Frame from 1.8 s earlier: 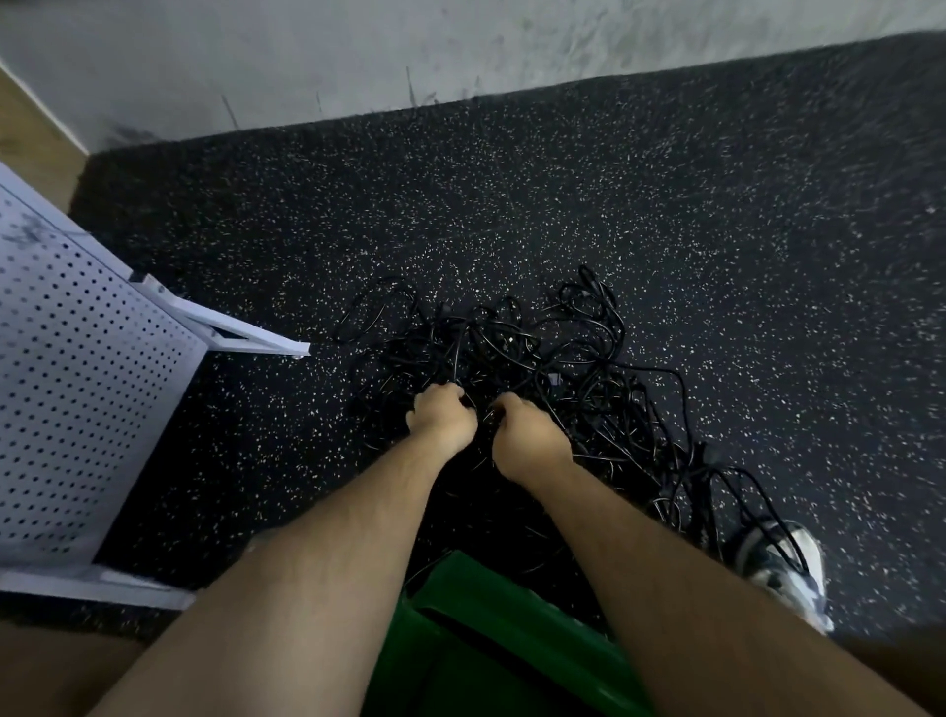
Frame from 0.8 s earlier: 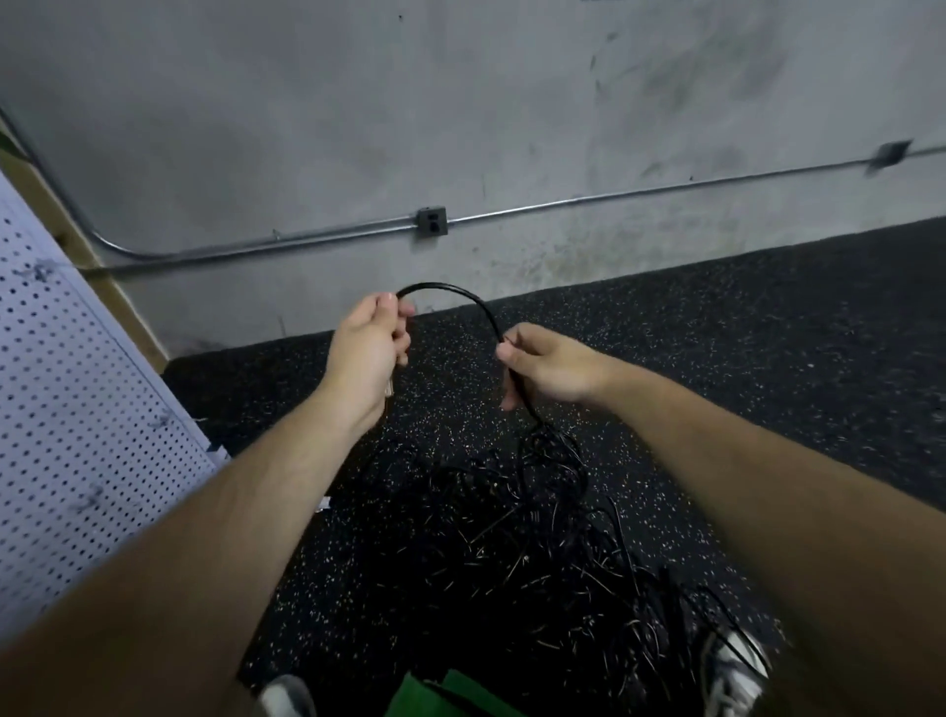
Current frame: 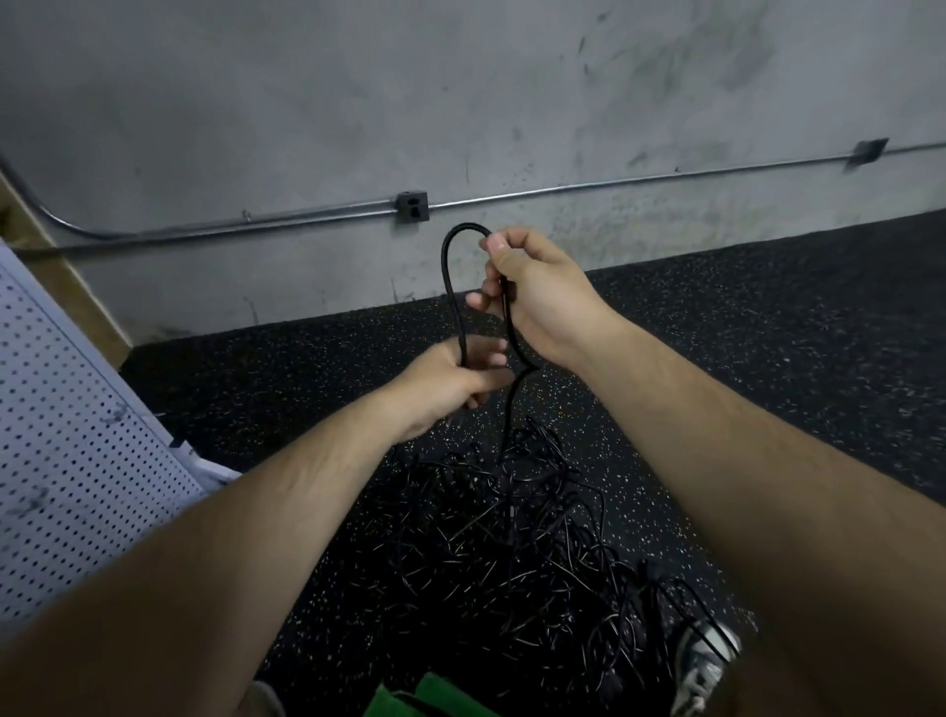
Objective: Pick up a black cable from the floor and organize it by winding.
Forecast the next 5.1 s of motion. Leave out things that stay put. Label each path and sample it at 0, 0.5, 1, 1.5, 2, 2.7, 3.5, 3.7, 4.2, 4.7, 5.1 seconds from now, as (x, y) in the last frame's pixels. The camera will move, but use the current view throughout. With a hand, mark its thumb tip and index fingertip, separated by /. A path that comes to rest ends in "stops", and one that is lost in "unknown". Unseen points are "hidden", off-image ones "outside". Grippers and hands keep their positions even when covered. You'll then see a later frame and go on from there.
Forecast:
black power cable: (495, 296) (445, 328) (484, 279) (498, 291) (409, 301) (493, 302) (431, 305) (454, 294) (474, 319) (436, 348) (489, 337)
left hand: (509, 375)/(509, 352) (481, 321)/(493, 329) (473, 358)/(487, 355) (529, 391)/(556, 371) (396, 284)/(420, 286) (483, 333)/(512, 352) (392, 292)/(417, 297) (449, 324)/(469, 320) (460, 305)/(481, 317) (423, 282)/(442, 284) (393, 289)/(410, 305)
right hand: (488, 245)/(483, 250) (504, 355)/(475, 325) (491, 257)/(487, 261) (513, 244)/(510, 253) (478, 376)/(471, 408) (534, 239)/(519, 245) (466, 314)/(460, 328) (472, 193)/(464, 219) (506, 233)/(505, 228) (463, 308)/(459, 325) (573, 273)/(576, 280)

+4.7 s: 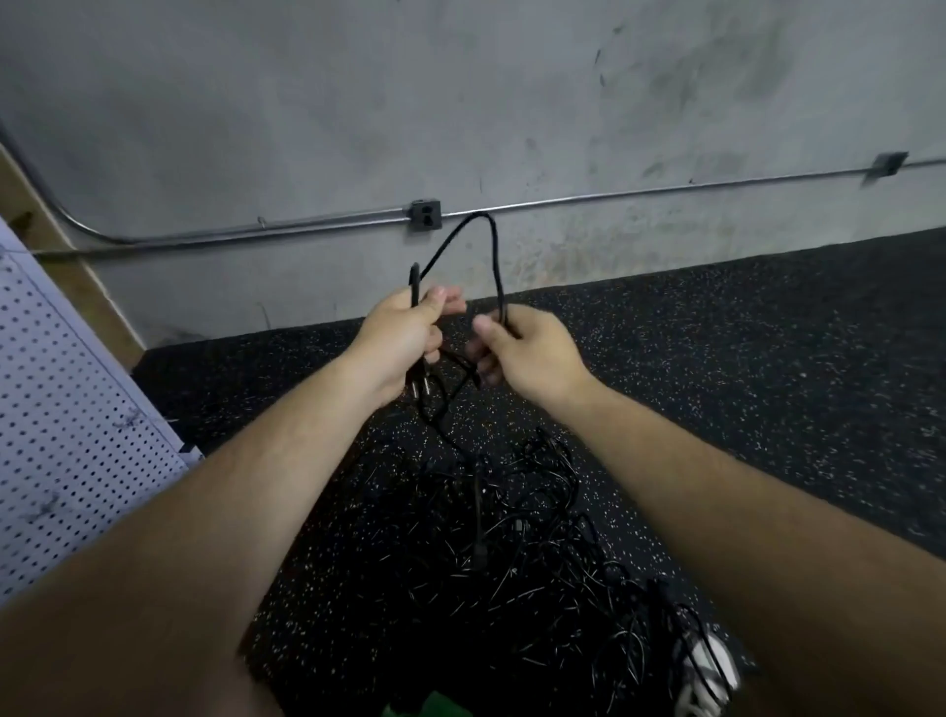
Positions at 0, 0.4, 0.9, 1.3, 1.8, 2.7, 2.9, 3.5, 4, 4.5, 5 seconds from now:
black power cable: (451, 362) (505, 352) (449, 327) (427, 347) (439, 336) (403, 278) (419, 281) (462, 325) stops
left hand: (439, 295)/(458, 298) (409, 302)/(426, 318) (423, 283)/(446, 302) (373, 266)/(402, 276) (427, 306)/(442, 325) (336, 245)/(369, 267) (374, 266)/(405, 288) (439, 315)/(454, 334) (447, 316)/(467, 332) (441, 320)/(457, 332) (445, 320)/(468, 329)
right hand: (480, 323)/(475, 340) (592, 289)/(594, 296) (468, 333)/(470, 284) (472, 351)/(479, 374) (448, 325)/(466, 333) (517, 335)/(512, 364) (512, 312)/(490, 329) (478, 317)/(470, 327) (468, 318)/(468, 324) (470, 319)/(472, 331) (480, 339)/(466, 318)

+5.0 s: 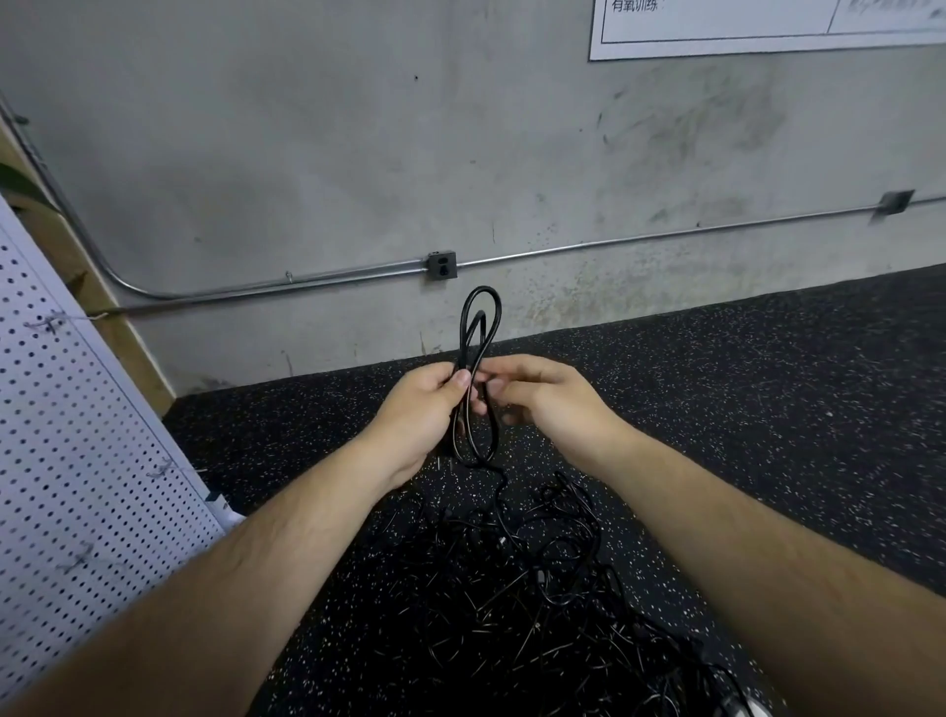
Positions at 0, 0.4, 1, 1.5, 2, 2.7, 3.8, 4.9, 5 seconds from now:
black power cable: (476, 381) (449, 368) (438, 390) (441, 381) (449, 383) (512, 400) (488, 436) (406, 390) (415, 401)
left hand: (463, 374)/(485, 383) (435, 352)/(457, 355) (418, 367)/(437, 380) (415, 364)/(429, 369) (418, 357)/(429, 367) (486, 372)/(498, 401) (484, 359)/(495, 390) (397, 328)/(415, 350) (414, 337)/(434, 360)
right hand: (497, 392)/(483, 372) (488, 490)/(495, 511) (538, 394)/(558, 405) (537, 390)/(552, 400) (508, 391)/(543, 410) (527, 326)/(547, 311) (492, 347)/(482, 371) (472, 450)/(467, 449) (452, 442)/(459, 435)

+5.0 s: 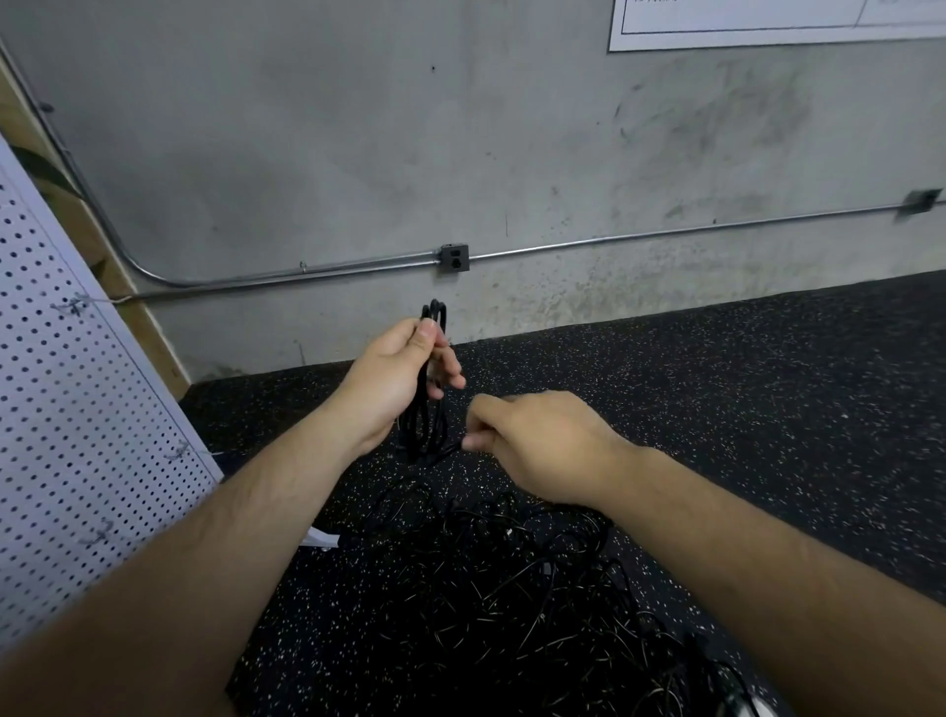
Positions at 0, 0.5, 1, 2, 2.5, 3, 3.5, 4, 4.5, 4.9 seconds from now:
black power cable: (429, 387) (471, 417) (409, 350) (451, 401) (429, 370) (415, 367) (430, 390) (429, 396) (453, 416) (466, 415)
left hand: (430, 324)/(449, 347) (485, 354)/(487, 389) (363, 275)/(388, 297) (426, 316)/(440, 338) (378, 283)/(394, 304) (371, 283)/(394, 310) (442, 331)/(456, 362) (432, 322)/(443, 352) (463, 341)/(472, 369) (469, 331)/(472, 354)
right hand: (465, 428)/(472, 423) (482, 383)/(526, 380) (540, 416)/(539, 443) (488, 397)/(471, 384) (491, 444)/(489, 453) (486, 442)/(482, 442) (436, 424)/(471, 410) (508, 359)/(507, 369) (509, 358)/(508, 377) (502, 346)/(481, 355)

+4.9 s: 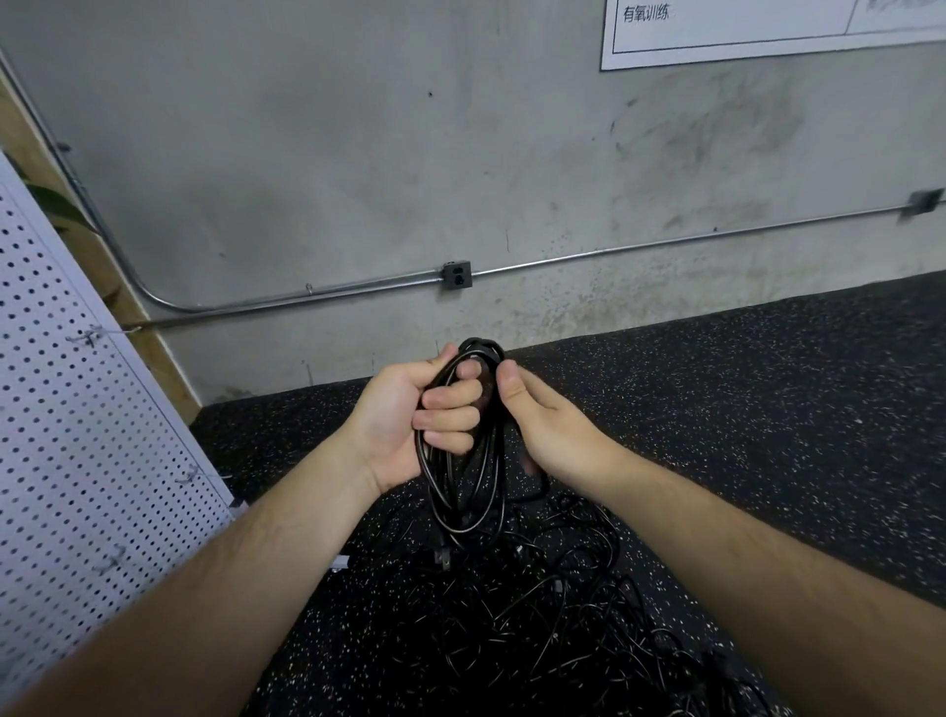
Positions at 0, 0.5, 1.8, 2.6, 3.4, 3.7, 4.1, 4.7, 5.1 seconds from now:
black power cable: (466, 436) (477, 434) (404, 388) (449, 405) (464, 425) (468, 447) (503, 416) (483, 413) (485, 446)
left hand: (466, 353)/(469, 375) (435, 324)/(465, 380) (349, 304)/(362, 341) (420, 323)/(448, 349) (433, 319)/(449, 368) (461, 332)/(479, 361) (495, 398)/(491, 404) (463, 438)/(464, 386) (482, 484)/(478, 433)
right hand: (499, 366)/(479, 375) (481, 345)/(485, 382) (488, 483)/(450, 470) (440, 395)/(459, 422) (469, 388)/(462, 393) (449, 368)/(473, 333) (520, 326)/(528, 346) (474, 454)/(497, 342) (510, 456)/(500, 405)

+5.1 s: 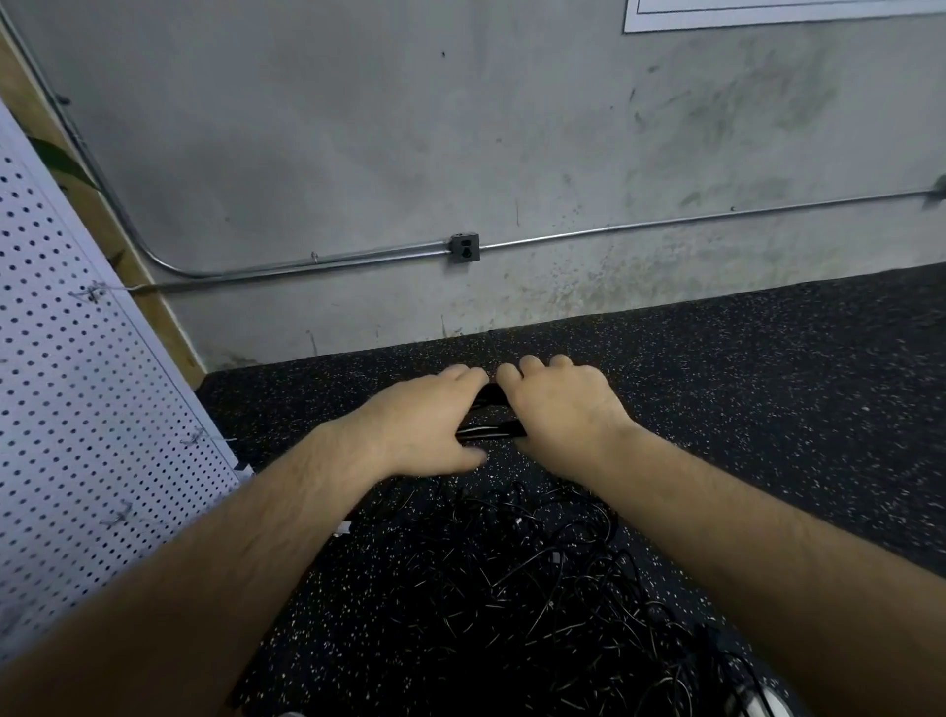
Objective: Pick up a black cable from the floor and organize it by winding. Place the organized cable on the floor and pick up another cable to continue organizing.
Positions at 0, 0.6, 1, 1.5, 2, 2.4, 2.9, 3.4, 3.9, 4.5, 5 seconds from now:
black power cable: (491, 414) (485, 441) (463, 432) (412, 422) (337, 500) (305, 572) (309, 556) (315, 556) (315, 556) (315, 556) hidden
black power cable: hidden hidden hidden hidden hidden hidden hidden hidden (501, 582) (515, 361) (528, 377)
left hand: (486, 451)/(485, 400) (471, 440)/(461, 433) (454, 428)/(440, 428) (366, 406)/(394, 381) (305, 496)/(320, 475) (277, 573)/(289, 559) (300, 575)/(298, 558) (415, 567)/(416, 551) (492, 596)/(490, 597) (480, 323)/(490, 344) (497, 316)/(515, 324)
right hand: (515, 424)/(508, 373) (494, 440)/(502, 430) (455, 482)/(475, 408) (447, 408)/(436, 392) (364, 478)/(357, 469) (322, 559)/(321, 550) (326, 554)/(321, 543) (415, 560)/(416, 549) (515, 586)/(504, 575) (533, 379)/(544, 395) (494, 421)/(491, 393)

